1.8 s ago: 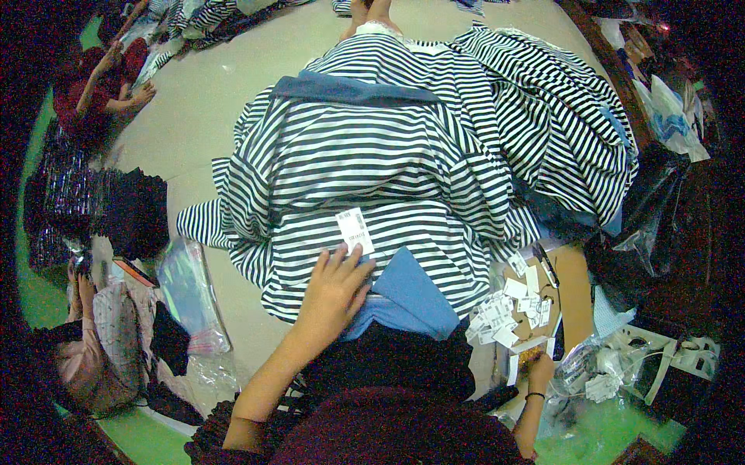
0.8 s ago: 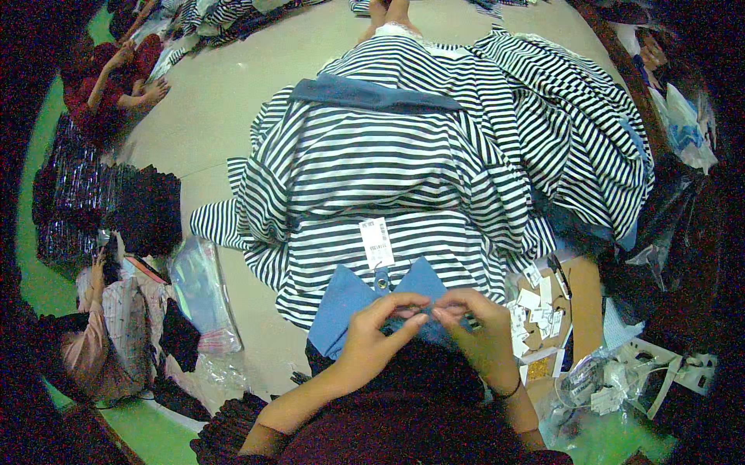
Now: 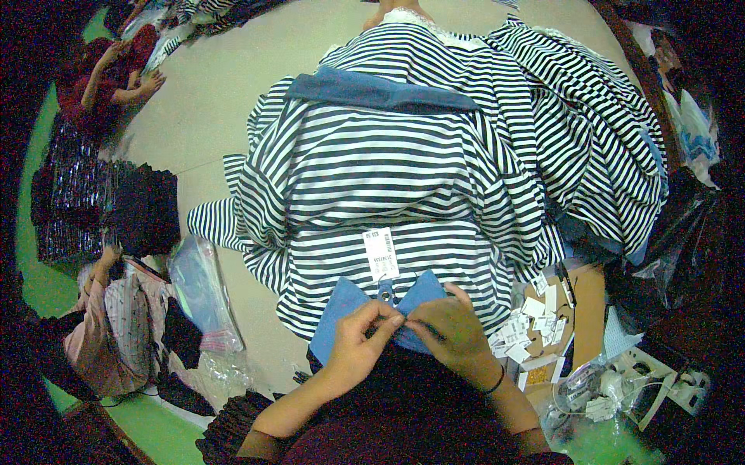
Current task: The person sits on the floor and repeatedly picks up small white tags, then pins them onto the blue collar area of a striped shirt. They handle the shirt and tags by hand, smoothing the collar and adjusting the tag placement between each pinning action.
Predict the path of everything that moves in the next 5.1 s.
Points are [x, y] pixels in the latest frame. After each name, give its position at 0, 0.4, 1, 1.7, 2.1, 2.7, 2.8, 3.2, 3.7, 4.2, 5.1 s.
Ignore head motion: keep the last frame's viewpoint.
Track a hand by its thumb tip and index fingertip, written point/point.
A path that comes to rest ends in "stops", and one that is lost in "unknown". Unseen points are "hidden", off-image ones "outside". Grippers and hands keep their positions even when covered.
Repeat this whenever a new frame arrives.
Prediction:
white barcode tag: [381, 253] [381, 253] [380, 252] [380, 249] [488, 269] [474, 313] [475, 312] [475, 311] [471, 313] [471, 314] [463, 316]
striped shirt with blue collar: [403, 260] [403, 260] [403, 260] [403, 260] [388, 272] stops
small safety pin: [405, 320] [403, 321] [392, 280] [394, 272] [495, 280] [404, 334] [405, 334] [403, 335] [411, 348] [407, 352] [397, 348]
left hand: [398, 320]/[397, 321] [398, 321]/[394, 321] [367, 287]/[372, 269] [364, 287]/[370, 262] [380, 365]/[396, 346] [366, 367]/[386, 342] [365, 372]/[384, 344] [375, 339]/[377, 352] [395, 350]/[390, 367] [398, 353]/[405, 359] [392, 355]/[400, 360]
right hand: [411, 326]/[415, 317] [407, 328]/[411, 322] [402, 287]/[403, 280] [404, 274]/[404, 271] [516, 276]/[519, 270] [417, 346]/[412, 335] [420, 347]/[415, 336] [423, 348]/[425, 344] [421, 349]/[421, 342] [413, 352]/[415, 343] [404, 351]/[404, 342]

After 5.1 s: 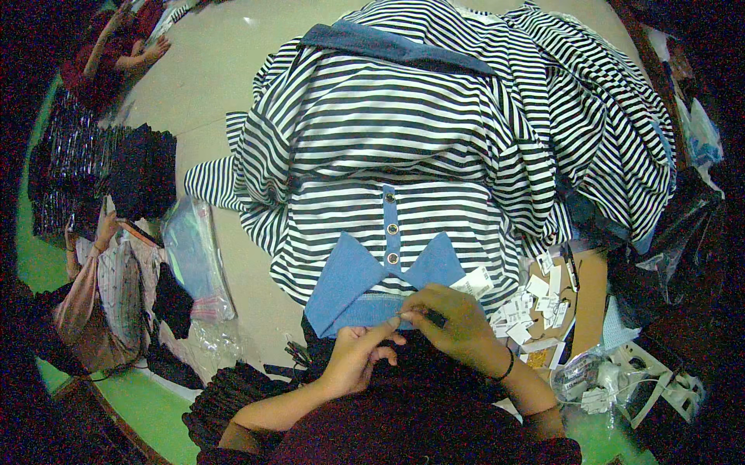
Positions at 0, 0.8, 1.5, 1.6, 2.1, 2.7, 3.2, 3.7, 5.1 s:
white barcode tag: [473, 284] [476, 285] [466, 285] [466, 283] [465, 284] [463, 286] [464, 286] [464, 286] [457, 265]
small safety pin: [400, 315] [405, 317] [395, 316] [394, 314] [389, 311] [389, 305] [387, 305] [387, 310] hidden
left hand: [394, 324]/[402, 330] [385, 327]/[381, 312] [389, 324]/[391, 311] [390, 323]/[391, 312] [386, 308]/[382, 304] [379, 306]/[380, 302] [380, 303]/[379, 306] [382, 306]/[383, 308] [393, 329]/[389, 307]
right hand: [408, 319]/[408, 310] [411, 316]/[414, 310] [401, 317]/[401, 311] [401, 316]/[400, 311] [394, 321]/[399, 300] [393, 319]/[394, 304] [393, 321]/[392, 305] [396, 316]/[396, 305] [480, 288]/[473, 257]

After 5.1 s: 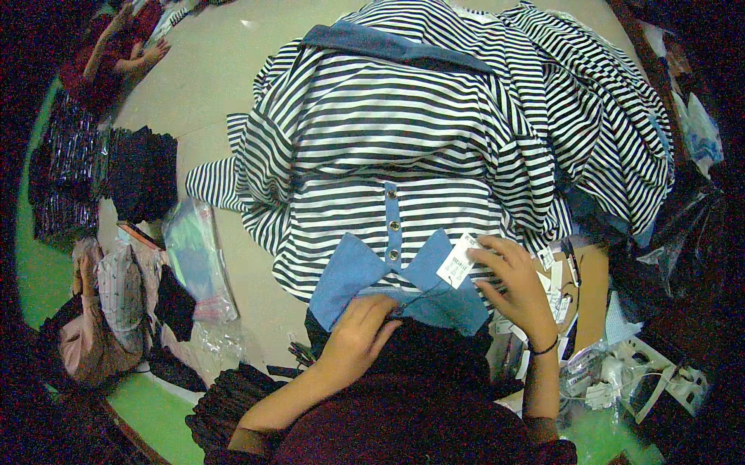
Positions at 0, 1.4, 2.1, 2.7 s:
white barcode tag: [459, 260] [410, 229] hidden hidden
striped shirt with blue collar: [393, 234] [393, 206] [395, 112] [401, 114]
striped shirt with blue collar: hidden [359, 308] [359, 308] [394, 228]
left hand: [396, 325]/[393, 303] [288, 268]/[283, 241] [330, 46]/[330, 34] [352, 159]/[331, 124]
right hand: [483, 283]/[475, 252] [490, 287]/[492, 252] [467, 66]/[471, 70] [431, 320]/[433, 293]

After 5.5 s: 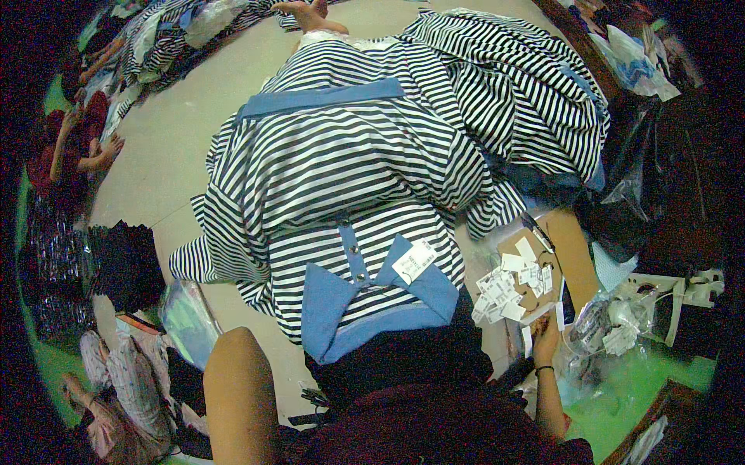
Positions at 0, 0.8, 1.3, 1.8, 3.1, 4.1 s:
small safety pin: hidden [548, 321] [427, 280] [407, 300] [414, 312] [417, 276]
right hand: [543, 321]/[549, 310] [547, 326]/[551, 323] [431, 288]/[429, 277] [415, 307]/[416, 295] [423, 314]/[428, 307] [423, 280]/[427, 277]

